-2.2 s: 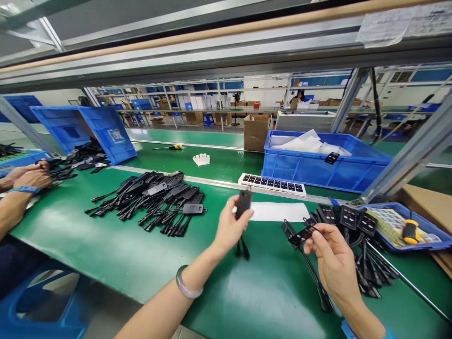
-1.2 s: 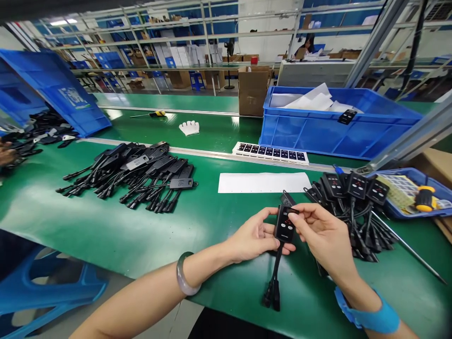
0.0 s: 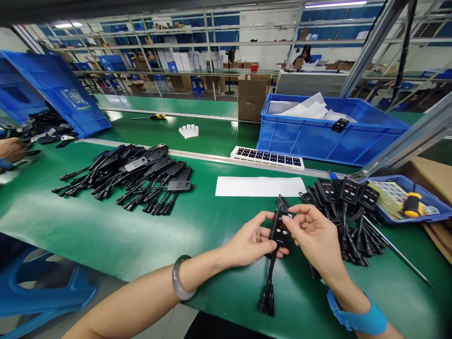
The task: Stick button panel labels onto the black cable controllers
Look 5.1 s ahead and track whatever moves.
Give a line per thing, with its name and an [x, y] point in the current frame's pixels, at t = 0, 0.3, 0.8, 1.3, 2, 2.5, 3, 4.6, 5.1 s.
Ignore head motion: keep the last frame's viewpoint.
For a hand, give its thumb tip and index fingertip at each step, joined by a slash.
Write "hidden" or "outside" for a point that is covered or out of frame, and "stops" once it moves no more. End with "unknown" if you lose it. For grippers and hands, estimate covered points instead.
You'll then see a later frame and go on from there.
black cable controller: [280, 230] [280, 229] [273, 222] [261, 217] [260, 223] [262, 224] [263, 223] hidden hidden
black button panel label: [282, 228] [281, 228] [273, 220] [262, 216] hidden hidden hidden hidden hidden
empty white backing strip: [260, 186] [260, 186] [260, 186] [260, 186] [257, 187] [255, 157] hidden hidden hidden
left hand: [287, 246]/[282, 223] [280, 232]/[279, 221] [274, 217]/[274, 215] [268, 222]/[261, 211] [261, 232]/[266, 216] [261, 232]/[267, 218] [260, 230]/[267, 218] [270, 268]/[286, 235] unknown
right hand: [284, 217]/[289, 213] [281, 218]/[282, 207] [275, 224]/[276, 198] [280, 220]/[287, 197] [281, 203]/[273, 196] [278, 163]/[282, 166] unknown

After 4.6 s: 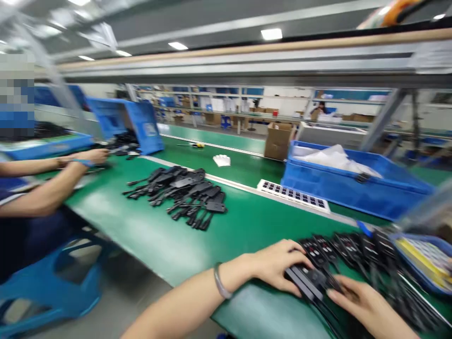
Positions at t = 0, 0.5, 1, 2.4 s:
bunch of black cable controllers: [308, 282] [304, 279] [300, 277] [301, 276]

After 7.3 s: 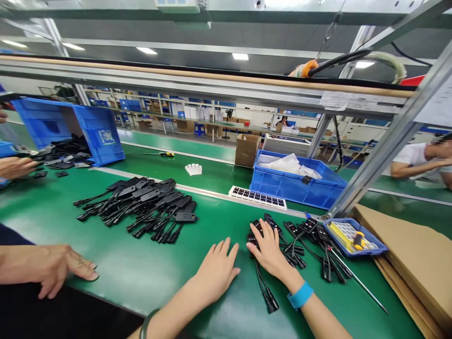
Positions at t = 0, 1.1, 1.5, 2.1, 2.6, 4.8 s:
bunch of black cable controllers: [268, 233] [249, 253] [251, 256] [253, 256] [254, 259] [257, 260]
left hand: [236, 270]/[238, 246] [247, 270]/[249, 244] [247, 268]/[256, 246] [251, 272]/[259, 242] [253, 275]/[260, 238] [265, 293]/[275, 235]
right hand: [250, 242]/[252, 225] [266, 245]/[265, 248] [274, 250]/[270, 250] [267, 249]/[267, 248] [277, 238]/[286, 237] [310, 265]/[301, 234]

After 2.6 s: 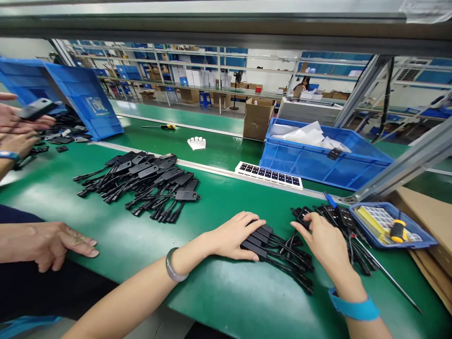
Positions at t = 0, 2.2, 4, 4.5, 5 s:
left hand: [260, 263]/[269, 222] [273, 285]/[289, 221] unknown
right hand: [290, 222]/[300, 221] [333, 260]/[324, 222] unknown

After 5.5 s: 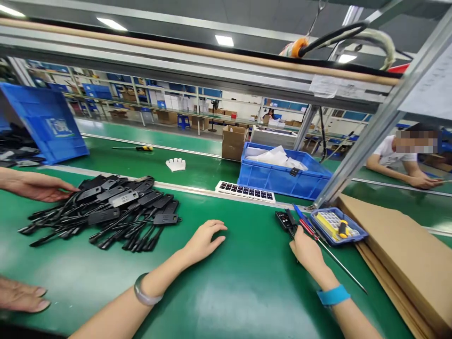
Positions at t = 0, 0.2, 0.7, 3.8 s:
small bunch of black cable controllers: [289, 224] [261, 226] [222, 235] hidden
left hand: [225, 238]/[228, 231] [235, 242]/[239, 234] [226, 230]/[230, 231] [217, 239]/[220, 225]
right hand: [295, 241]/[296, 231] [266, 236]/[259, 237] [237, 251]/[233, 234] [279, 246]/[282, 251]

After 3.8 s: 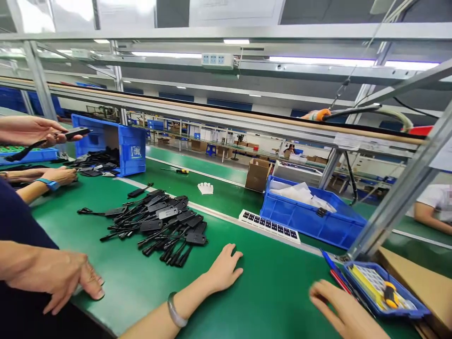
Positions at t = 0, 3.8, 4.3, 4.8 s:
left hand: [241, 271]/[244, 256] [122, 232]/[113, 250] [122, 240]/[116, 250] [245, 294]/[245, 297]

